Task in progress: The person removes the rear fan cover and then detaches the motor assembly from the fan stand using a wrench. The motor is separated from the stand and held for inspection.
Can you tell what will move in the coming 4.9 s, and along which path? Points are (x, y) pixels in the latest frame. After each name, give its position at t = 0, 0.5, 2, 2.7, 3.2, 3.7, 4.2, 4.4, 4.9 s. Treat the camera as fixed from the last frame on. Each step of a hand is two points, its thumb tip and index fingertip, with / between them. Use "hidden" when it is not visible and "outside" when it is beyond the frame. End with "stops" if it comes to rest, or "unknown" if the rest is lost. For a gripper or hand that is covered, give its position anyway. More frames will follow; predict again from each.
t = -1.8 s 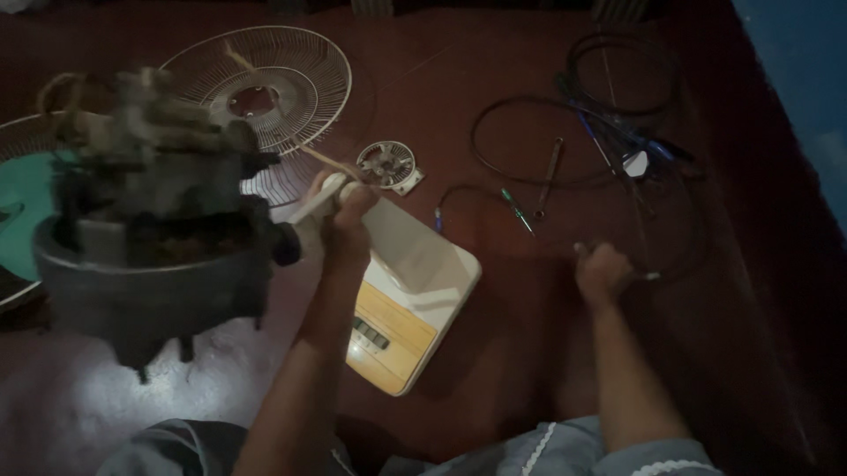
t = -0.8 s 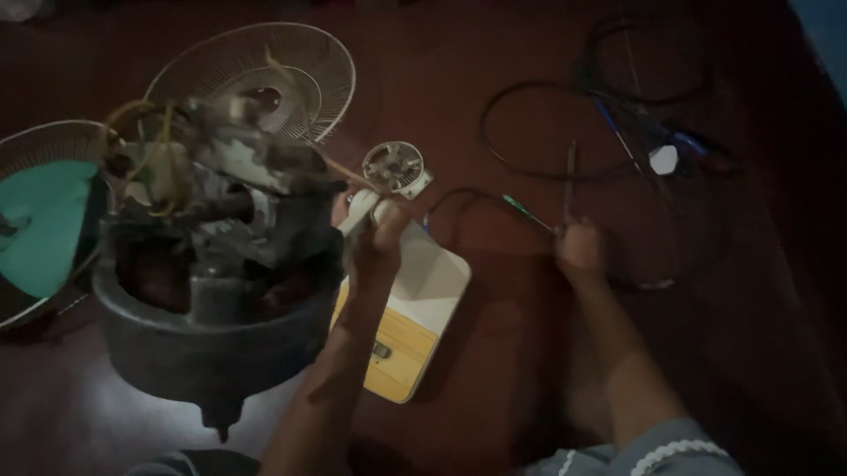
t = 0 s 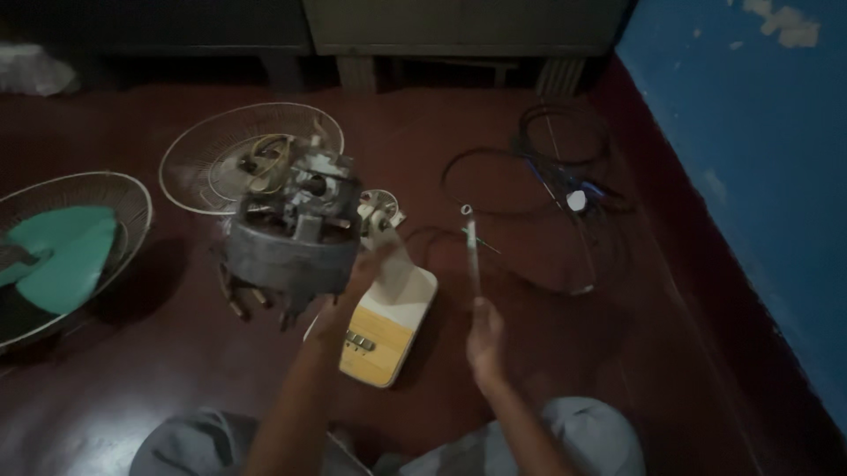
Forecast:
table fan body (grey motor on white and yellow stand): (311, 258) (335, 267) (334, 264) (332, 254) (336, 257) (327, 251) (323, 245) (321, 246) (336, 238)
metal ring wrench: (474, 262) (439, 279) (426, 288) (415, 277) (412, 271) (406, 272) stops
left hand: (392, 247)/(385, 250) (280, 297)/(239, 213) (277, 292)/(271, 232) (270, 284)/(283, 260) (263, 283)/(287, 242) (246, 271)/(275, 203) (242, 265)/(275, 202) (244, 266)/(275, 201) (249, 252)/(276, 199)
right hand: (480, 300)/(471, 320) (459, 314)/(445, 314) (430, 318)/(431, 304) (416, 313)/(414, 310) (417, 313)/(411, 314) (415, 313)/(411, 315) (412, 315)/(411, 311) (409, 316)/(407, 313) (408, 318)/(405, 319)

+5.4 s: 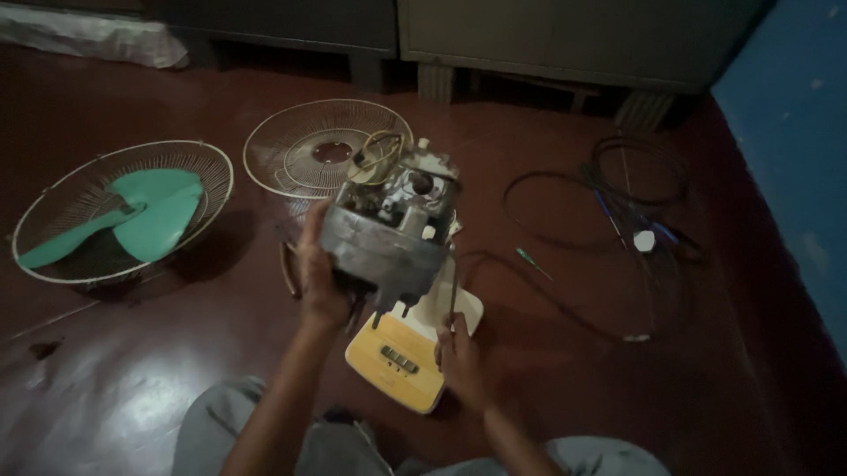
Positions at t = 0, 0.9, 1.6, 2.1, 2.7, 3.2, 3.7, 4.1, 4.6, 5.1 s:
table fan body (grey motor on white and yellow stand): (393, 247) (383, 272) (383, 281) (394, 274) (438, 226) (434, 218) (415, 212) (400, 214) (421, 216) (428, 219)
metal ring wrench: (454, 294) (453, 293) (458, 305) (453, 317) (455, 312) (452, 310) (449, 297) (445, 309) (449, 315) (444, 316)
left hand: (312, 255)/(338, 203) (307, 266)/(332, 217) (315, 309)/(342, 235) (319, 283)/(354, 226) (380, 178)/(388, 180) (405, 174)/(382, 158) (369, 237)/(377, 230) (414, 279)/(414, 255) (427, 262)/(440, 253) (429, 268)/(445, 266)
right hand: (440, 324)/(435, 322) (445, 326)/(440, 331) (453, 321)/(441, 338) (447, 331)/(429, 345) (446, 331)/(430, 325) (445, 327)/(427, 328) (448, 318)/(438, 338) (448, 323)/(436, 346) (448, 318)/(433, 343) (442, 324)/(427, 343)

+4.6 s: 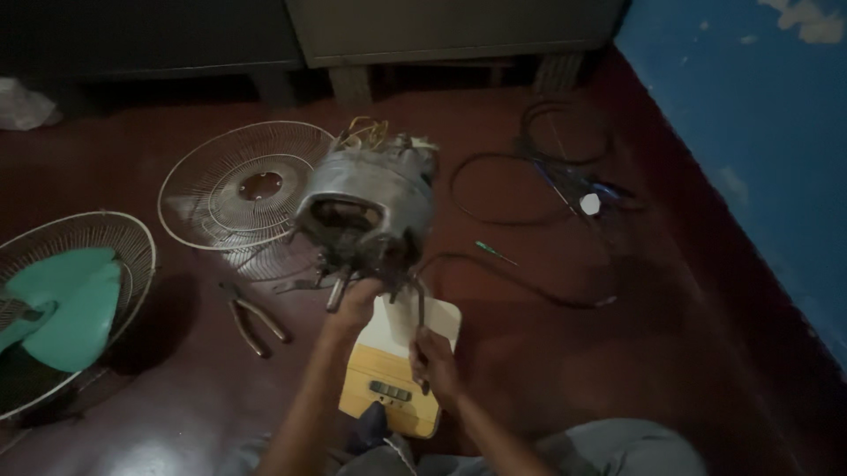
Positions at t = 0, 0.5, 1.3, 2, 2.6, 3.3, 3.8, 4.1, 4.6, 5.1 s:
table fan body (grey motor on white and yellow stand): (371, 231) (379, 233) (386, 230) (405, 234) (405, 233) (410, 234) (407, 231) (406, 228) (410, 232) (406, 235)
metal ring wrench: (422, 324) (417, 326) (403, 335) (408, 348) (405, 373) (421, 359) (437, 356) (420, 340) (438, 348) (407, 367)
left hand: (388, 276)/(399, 265) (391, 282)/(406, 276) (392, 277)/(402, 278) (404, 292)/(407, 293) (387, 278)/(395, 270) (403, 256)/(410, 247) (401, 222)/(409, 214) (401, 224)/(410, 216) (399, 242)/(409, 234) (401, 223)/(411, 215)
right hand: (422, 328)/(412, 355) (417, 334)/(407, 356) (400, 343)/(386, 371) (408, 357)/(389, 383) (378, 389)/(405, 340) (401, 430)/(392, 403) (426, 423)/(447, 347) (421, 433)/(438, 346) (436, 429)/(457, 350) (371, 444)/(378, 440)

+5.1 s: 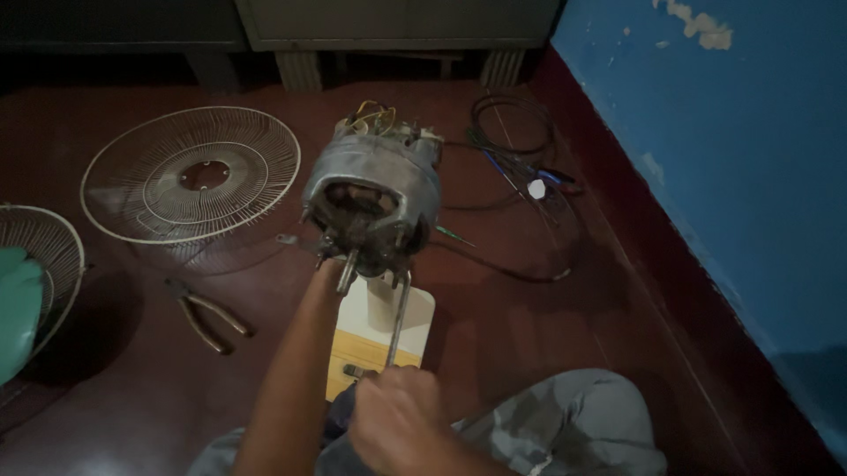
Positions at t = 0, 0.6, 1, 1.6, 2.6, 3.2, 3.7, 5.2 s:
table fan body (grey motor on white and yellow stand): (373, 216) (376, 208) (367, 204) (366, 205) (359, 214) (364, 215) (347, 196) (356, 196)
metal ring wrench: (396, 337) (396, 337) (392, 326) (394, 324) (424, 296) hidden hidden hidden
left hand: (368, 203)/(377, 195) (372, 207)/(380, 199) (367, 220)/(377, 212) (373, 214)/(384, 206) (349, 252)/(330, 241) (372, 288)/(335, 282) (384, 232)/(385, 223) (382, 226)/(394, 216)
right hand: (368, 413)/(374, 410) (364, 441)/(374, 374) (354, 412)/(361, 380) (320, 440)/(358, 417) (361, 319)/(377, 355) (392, 291)/(362, 268) (454, 262)/(434, 259) (438, 209)/(436, 242)

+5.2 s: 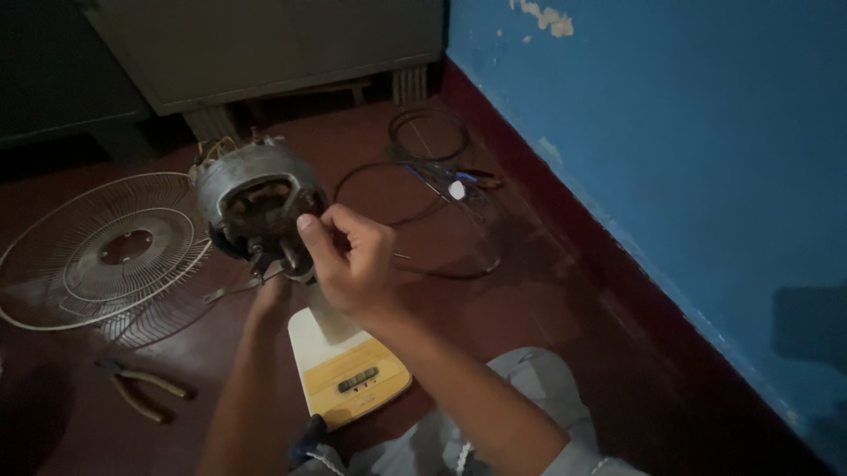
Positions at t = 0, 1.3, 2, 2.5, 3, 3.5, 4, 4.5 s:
table fan body (grey motor on white and yellow stand): (267, 227) (285, 230) (286, 229) (284, 227) (283, 227) (282, 228) (283, 223) (282, 221)
metal ring wrench: hidden hidden (332, 252) (325, 246) (348, 247) (385, 230) (381, 273) (378, 274)
left hand: (298, 250)/(311, 239) (301, 149)/(284, 153) (304, 140)/(290, 154) (301, 144)/(289, 156) (297, 146)/(285, 154) stops
right hand: (303, 215)/(315, 245) (352, 188)/(366, 230) (373, 191)/(375, 236) (341, 182)/(355, 220) (374, 215)/(381, 232) (450, 193)/(456, 221) (453, 273)/(454, 300) (436, 291)/(448, 307)

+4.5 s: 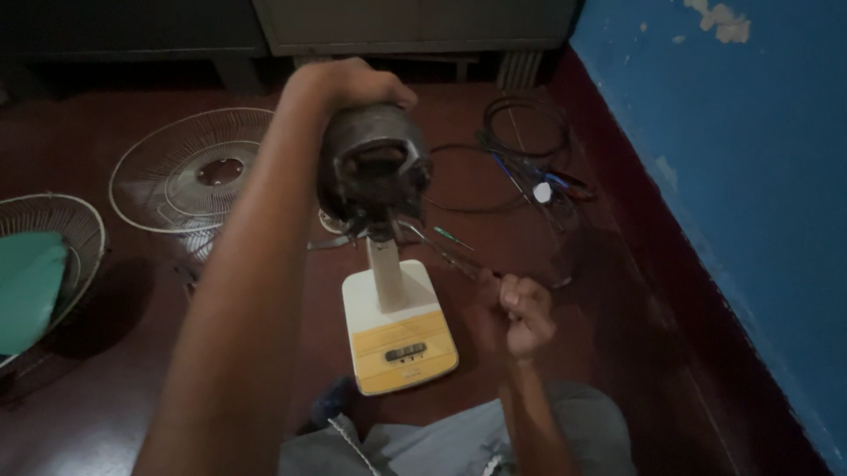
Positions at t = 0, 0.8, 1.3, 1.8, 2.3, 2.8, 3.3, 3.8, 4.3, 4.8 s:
metal ring wrench: (457, 262) (433, 284) (427, 280) (434, 273) (451, 288) (462, 297) (473, 266) (436, 273) (434, 274) (430, 287)
left hand: (402, 110)/(389, 115) (406, 103)/(385, 103) (400, 108)/(382, 111) (402, 104)/(385, 102) (405, 98)/(383, 99) (407, 102)/(384, 106) (408, 104)/(392, 105) (406, 108)/(391, 111) (408, 108)/(390, 105) (410, 107)/(392, 102)
right hand: (516, 296)/(524, 316) (433, 353)/(461, 363) (436, 367)/(462, 363) (449, 352)/(474, 360) (432, 309)/(454, 313) (479, 299)/(478, 286) (465, 310)/(476, 280) (450, 299)/(436, 317) (448, 299)/(450, 312) (427, 323)/(433, 315)

